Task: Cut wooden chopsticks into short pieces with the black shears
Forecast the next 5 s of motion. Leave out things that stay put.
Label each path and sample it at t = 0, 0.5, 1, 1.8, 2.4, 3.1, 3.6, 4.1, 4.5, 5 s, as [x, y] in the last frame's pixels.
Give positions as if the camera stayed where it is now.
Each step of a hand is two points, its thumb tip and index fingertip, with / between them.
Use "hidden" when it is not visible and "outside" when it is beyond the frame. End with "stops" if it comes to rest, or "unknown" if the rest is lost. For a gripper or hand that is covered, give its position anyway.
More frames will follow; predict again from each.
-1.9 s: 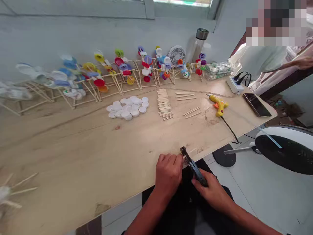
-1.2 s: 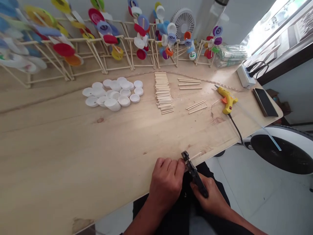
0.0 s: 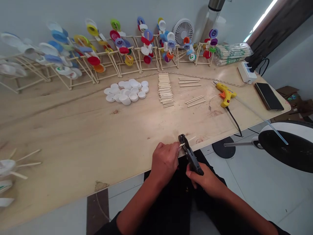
black shears: [190, 154] [190, 154] [190, 154] [189, 154] [190, 155] [189, 156] [186, 152] [189, 157] [191, 159] [193, 163]
wooden chopstick: [187, 142] [186, 142] [186, 141] [185, 141] [186, 143] [187, 143] [184, 140] [186, 145] [190, 146] [191, 150]
left hand: [179, 148]/[180, 151] [177, 148]/[179, 153] [178, 148]/[179, 152] [177, 147]/[178, 154] [178, 148]/[179, 155] [177, 150]/[180, 149] [175, 148]/[178, 146] [179, 151]/[179, 152] [182, 154]/[183, 158] [184, 159]/[185, 162]
right hand: [187, 172]/[190, 176] [188, 170]/[190, 174] [188, 169]/[190, 175] [188, 169]/[189, 173] [188, 168]/[191, 173] [190, 170]/[193, 174] [188, 166]/[188, 169] [188, 179]/[190, 183] [192, 177]/[192, 177] [193, 183]/[194, 184]

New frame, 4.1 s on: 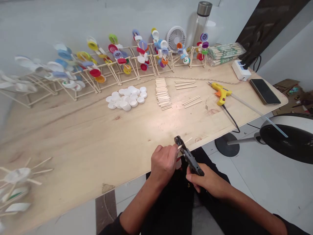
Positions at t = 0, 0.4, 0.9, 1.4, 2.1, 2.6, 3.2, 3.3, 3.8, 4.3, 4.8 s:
black shears: [188, 155] [190, 157] [192, 161] [192, 161] [192, 159] [191, 158] [189, 155] [188, 155] [188, 157] stops
wooden chopstick: [184, 144] [187, 145] [188, 148] [191, 148] [189, 147] stops
left hand: [178, 150]/[178, 151] [180, 153]/[182, 156] [182, 157]/[184, 159] [184, 156]/[185, 166] [182, 155]/[183, 156] [181, 153]/[183, 156] [179, 149]/[178, 154] [178, 148]/[178, 151] [176, 150]/[179, 147] [177, 149]/[179, 152] [181, 149]/[183, 158]
right hand: [187, 177]/[190, 180] [192, 175]/[192, 175] [193, 180]/[194, 180] [195, 177]/[194, 175] [194, 174]/[197, 178] [193, 173]/[196, 178] [189, 169]/[193, 175] [189, 169]/[190, 174] [187, 167]/[189, 171] [188, 170]/[190, 171] [191, 172]/[192, 174]

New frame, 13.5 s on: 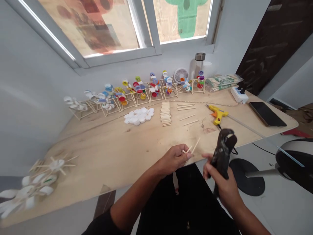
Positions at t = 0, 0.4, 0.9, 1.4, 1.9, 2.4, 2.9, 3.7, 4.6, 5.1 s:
black shears: [223, 157] [206, 146] [195, 145] [196, 145] [199, 146] [200, 174] [188, 178] [184, 174] stops
wooden chopstick: [196, 146] [187, 171] [178, 165] [180, 162] [182, 162] [172, 155] [175, 159] [179, 162] stops
short wooden stick piece: [188, 150] [183, 167] [177, 166] [177, 165] [178, 167] hidden hidden hidden hidden hidden
left hand: [193, 153]/[190, 157] [188, 172]/[190, 178] [177, 168]/[183, 180] [177, 168]/[181, 182] [178, 170]/[181, 185] [167, 164]/[169, 177] [168, 169]/[167, 184] [173, 169]/[169, 183] [172, 169]/[167, 180] [172, 167]/[171, 178]
right hand: [206, 165]/[203, 160] [189, 157]/[190, 157] [180, 156]/[182, 155] [182, 155]/[184, 154] [184, 156]/[186, 155] [188, 185]/[188, 180] [183, 196]/[182, 189] [179, 191]/[179, 188] [181, 189]/[182, 191] [179, 188]/[184, 192]

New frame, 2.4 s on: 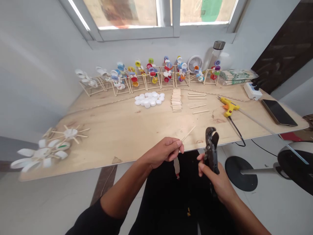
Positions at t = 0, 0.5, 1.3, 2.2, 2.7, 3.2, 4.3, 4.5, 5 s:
black shears: [212, 155] [197, 159] [194, 155] [194, 156] [193, 155] stops
wooden chopstick: [188, 134] [191, 137] [193, 141] [192, 141] [191, 141] [189, 142] [190, 143] [190, 141] [191, 141]
left hand: [183, 141]/[183, 154] [185, 145]/[182, 158] [188, 146]/[183, 158] [185, 147]/[180, 157] [185, 146]/[183, 156] [181, 143]/[182, 151] [183, 141]/[181, 144] [183, 141]/[179, 141] [185, 143]/[184, 148]
right hand: [200, 163]/[199, 160] [192, 174]/[190, 168] [188, 169]/[187, 167] [189, 168]/[190, 170] [187, 167]/[191, 171] [188, 167]/[190, 171] [188, 166]/[190, 170] stops

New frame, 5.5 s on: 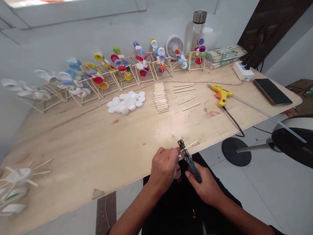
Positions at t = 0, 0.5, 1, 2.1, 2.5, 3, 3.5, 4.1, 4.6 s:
black shears: [189, 161] [189, 164] [189, 162] [194, 173] [196, 176] [196, 181] [193, 186] [192, 184] [188, 175]
wooden chopstick: [188, 146] [190, 147] [190, 148] [193, 154] [196, 159] [199, 164] [194, 176] [194, 172] [185, 161]
left hand: [176, 156]/[181, 155] [175, 155]/[180, 156] [177, 156]/[181, 156] [184, 167]/[182, 177] [183, 169]/[185, 165] [181, 174]/[185, 172] [177, 189]/[181, 196] [178, 185]/[182, 194] [175, 171]/[175, 176]
right hand: [187, 173]/[188, 177] [186, 172]/[186, 174] [188, 174]/[189, 175] [195, 189]/[195, 188] [196, 199]/[195, 197] [197, 198]/[197, 196] [197, 198]/[192, 189] [195, 197]/[192, 193] [188, 191]/[190, 194]

